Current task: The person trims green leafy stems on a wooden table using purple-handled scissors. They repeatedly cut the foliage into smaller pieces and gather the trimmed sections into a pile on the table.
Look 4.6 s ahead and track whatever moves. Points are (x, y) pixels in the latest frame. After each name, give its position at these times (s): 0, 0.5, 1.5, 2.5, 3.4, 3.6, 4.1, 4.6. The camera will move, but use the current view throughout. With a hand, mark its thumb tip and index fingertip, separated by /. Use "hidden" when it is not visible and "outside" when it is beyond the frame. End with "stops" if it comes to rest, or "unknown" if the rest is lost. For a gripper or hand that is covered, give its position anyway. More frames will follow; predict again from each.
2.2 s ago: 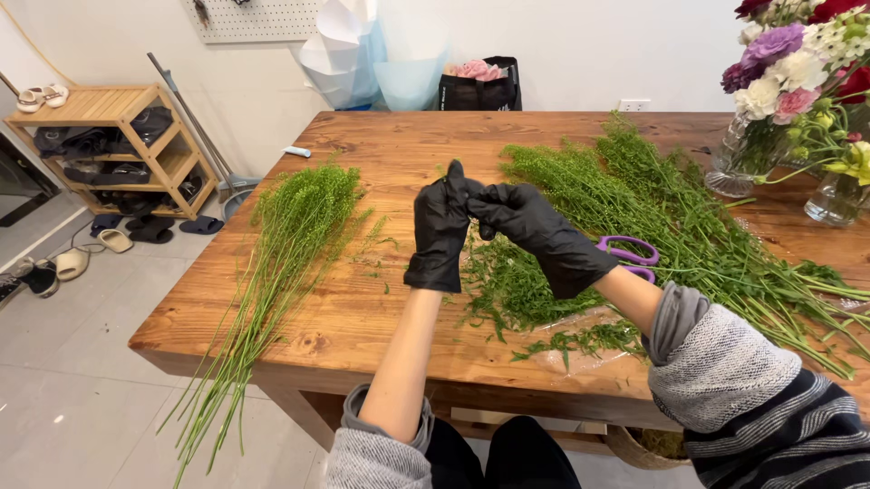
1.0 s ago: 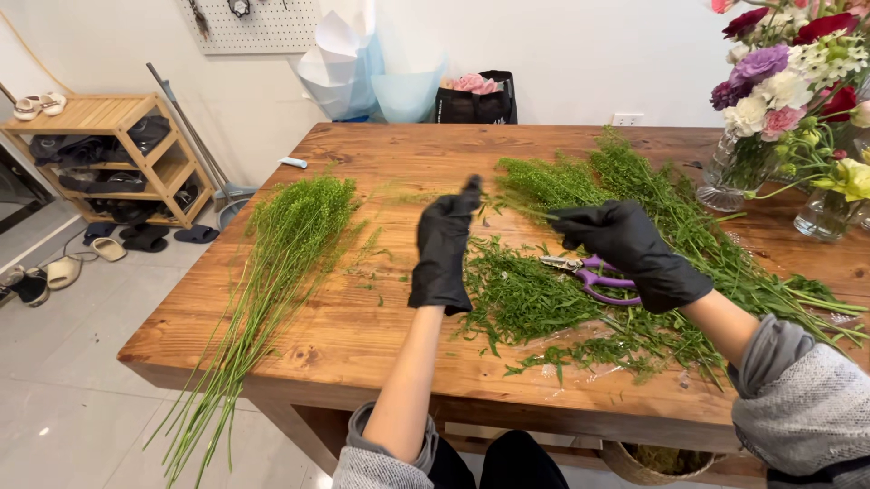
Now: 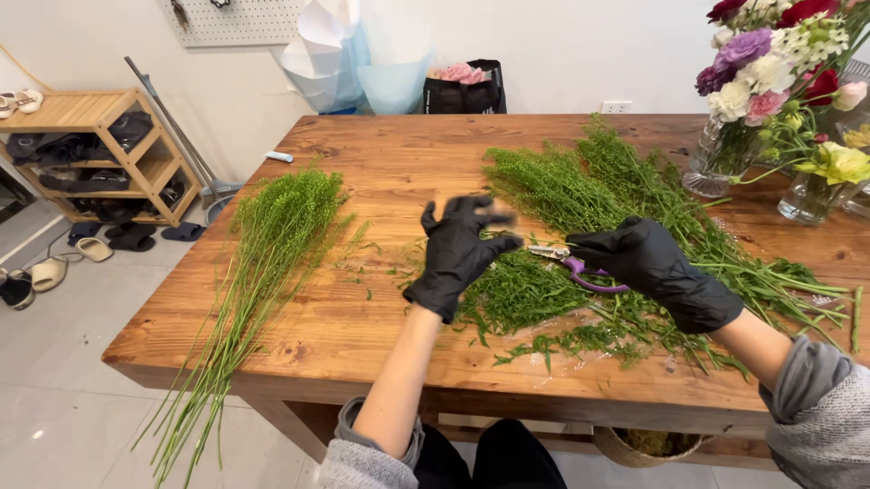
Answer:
thin green leafy stem: (533, 240) (528, 247) (538, 262) (530, 258) (536, 257) stops
left hand: (525, 245)/(512, 225) (486, 196)/(494, 200) (507, 260)/(500, 248) (497, 257)/(483, 236) (505, 246)/(486, 249) (511, 245)/(490, 245) (494, 236)/(487, 241) (497, 239)/(492, 240)
right hand: (571, 260)/(581, 258) (550, 269)/(573, 265) (590, 266)/(577, 260) (582, 276)/(575, 267) (563, 281)/(564, 276) (563, 278)/(566, 273) (564, 281)/(562, 276) (573, 293)/(572, 291)

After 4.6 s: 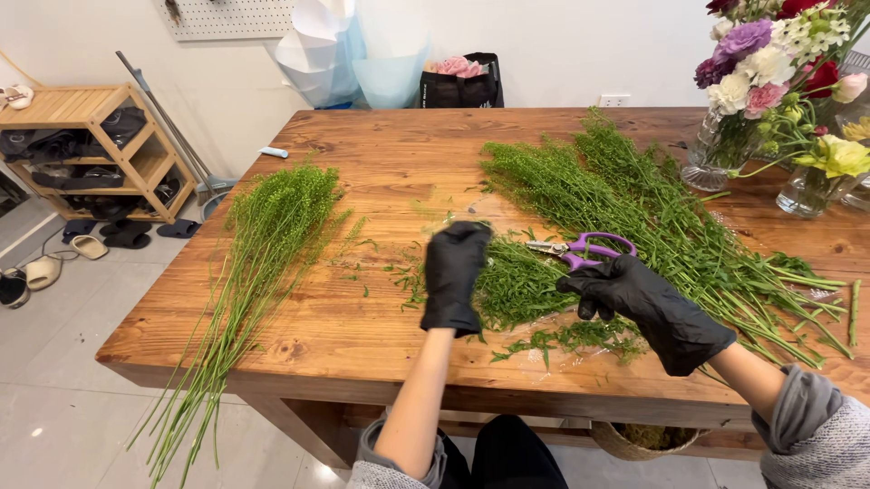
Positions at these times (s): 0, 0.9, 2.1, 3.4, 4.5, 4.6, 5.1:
thin green leafy stem: hidden hidden hidden (551, 193) (535, 205) (533, 205) (484, 215)
left hand: (493, 235)/(488, 236) (491, 247)/(483, 245) (328, 246)/(355, 234) (576, 200)/(577, 205) (533, 176)/(553, 175) (533, 196)/(551, 189) (464, 186)/(481, 182)
right hand: (569, 288)/(569, 287) (565, 288)/(564, 283) (641, 219)/(645, 213) (627, 219)/(632, 217) (592, 218)/(587, 225) (594, 222)/(589, 222) (651, 204)/(630, 214)

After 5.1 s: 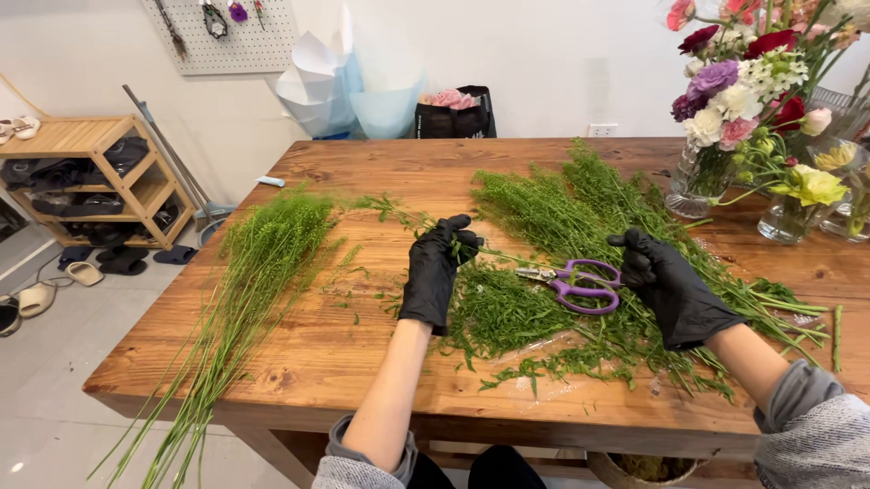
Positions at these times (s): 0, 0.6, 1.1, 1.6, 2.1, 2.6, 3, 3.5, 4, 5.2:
thin green leafy stem: (469, 244) (441, 236) (394, 204) (556, 270) (526, 269) (521, 261) (517, 272) (511, 271) (512, 270) (480, 256)
left hand: (449, 216)/(466, 212) (424, 211)/(444, 206) (406, 181)/(399, 174) (616, 287)/(604, 287) (464, 198)/(470, 193) (484, 201)/(483, 190) (472, 187)/(456, 198) (428, 172)/(430, 171) (474, 191)/(497, 194) (486, 202)/(493, 171)
right hand: (627, 233)/(608, 243) (610, 225)/(595, 233) (611, 247)/(620, 222) (543, 272)/(543, 252) (529, 297)/(529, 273) (482, 223)/(486, 211) (487, 254)/(489, 243) (519, 278)/(515, 265) (509, 287)/(505, 267) (485, 280)/(485, 274)

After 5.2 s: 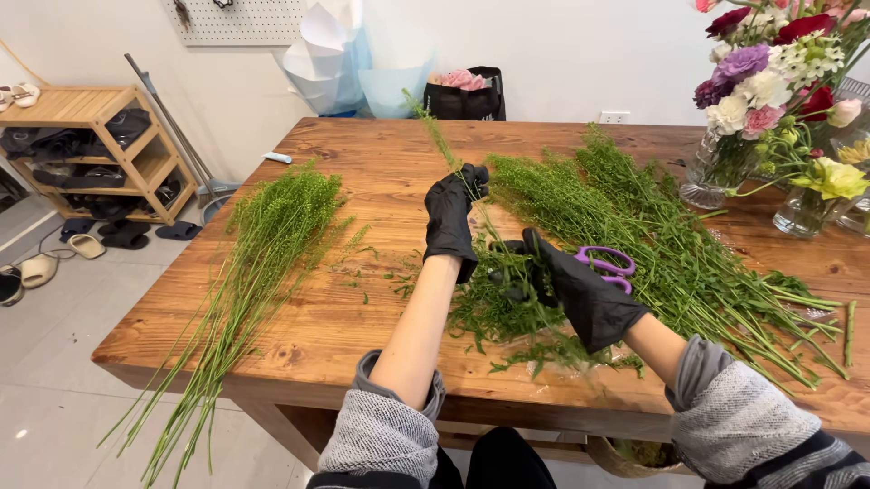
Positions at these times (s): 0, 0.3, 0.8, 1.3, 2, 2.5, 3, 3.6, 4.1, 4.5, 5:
thin green leafy stem: (496, 238) (514, 229) (483, 230) (450, 197) (493, 232) (538, 250) (544, 255) (568, 241) (553, 232) (559, 238) (546, 247)
left hand: (506, 182)/(513, 150) (511, 190)/(506, 178) (443, 158)/(496, 166) (350, 140)/(402, 145) (413, 160)/(464, 166) (536, 220)/(546, 217) (562, 254)/(557, 262) (573, 274)/(571, 297) (563, 262)/(549, 271) (523, 232)/(520, 226) (507, 219)/(508, 213)
right hand: (501, 262)/(499, 257) (496, 208)/(498, 224) (509, 249)/(507, 274) (583, 238)/(560, 238) (533, 270)/(530, 274) (564, 261)/(561, 274) (564, 275)/(559, 278) (565, 252)/(563, 253) (545, 244)/(544, 245) (553, 286)/(563, 280) (565, 290)/(556, 292)

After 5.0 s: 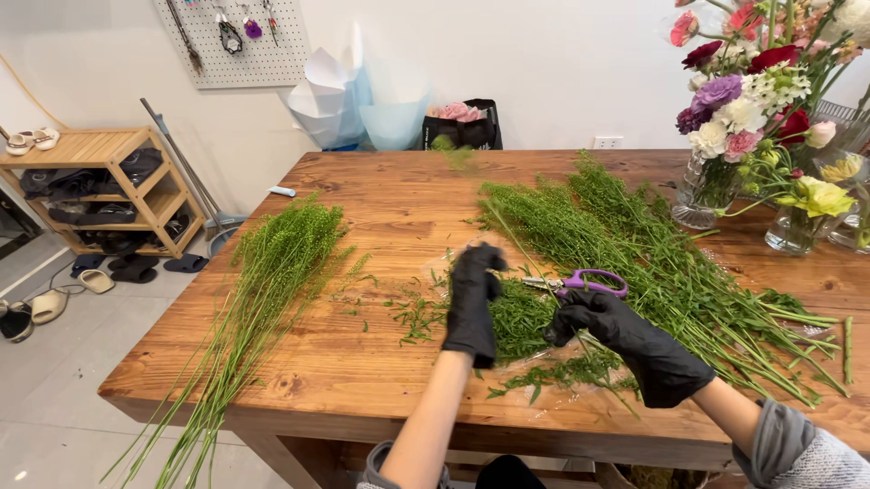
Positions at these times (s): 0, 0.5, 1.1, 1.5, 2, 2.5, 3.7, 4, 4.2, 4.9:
thin green leafy stem: (537, 272) (532, 290) (540, 292) (536, 282) (376, 253) (239, 321) hidden hidden hidden hidden
thin green leafy stem: hidden hidden hidden hidden hidden hidden (666, 229) (660, 242) (657, 237) (540, 210)
left hand: (498, 246)/(500, 241) (484, 244)/(495, 270) (520, 285)/(523, 268) (490, 284)/(511, 286) (403, 248)/(407, 238) (224, 356)/(210, 352) (389, 304)/(361, 277) (387, 306)/(361, 279) (387, 306)/(361, 279) (435, 279)/(427, 263)
right hand: (557, 313)/(549, 315) (589, 334)/(579, 343) (597, 359)/(593, 363) (575, 340)/(575, 337) (522, 346)/(527, 363) unknown

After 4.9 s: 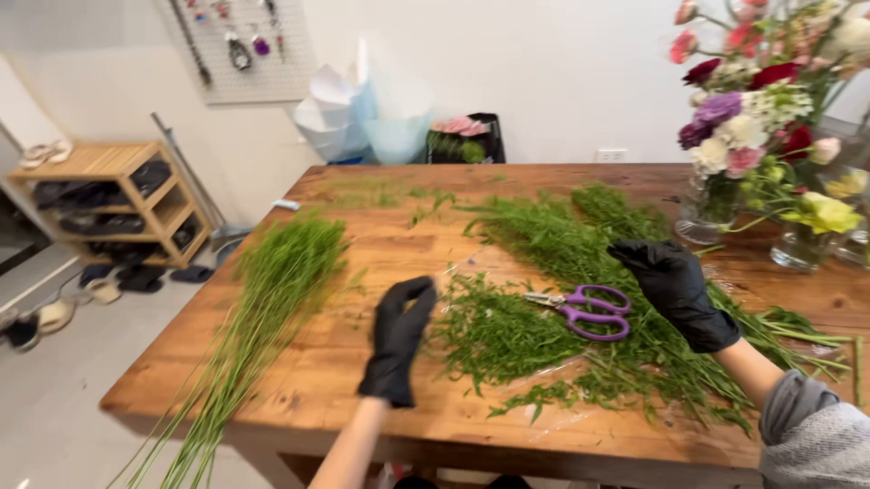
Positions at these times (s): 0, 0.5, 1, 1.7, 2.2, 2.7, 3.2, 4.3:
thin green leafy stem: (544, 228) (497, 289) (486, 282) (471, 287) (474, 246) (484, 258) (461, 248) (481, 266)
left hand: (439, 297)/(430, 280) (413, 254)/(421, 225) (442, 261)/(442, 231) (428, 270)/(425, 240) (412, 240)/(425, 213) (379, 219)/(406, 190) (417, 220)/(421, 198) (419, 256)/(419, 227)
right hand: (616, 266)/(633, 268) (586, 314)/(576, 297) (448, 242)/(443, 236) (484, 288)/(481, 285) (520, 255)/(525, 229) (548, 276)/(536, 258) (443, 235)/(437, 233) (507, 278)/(506, 264)

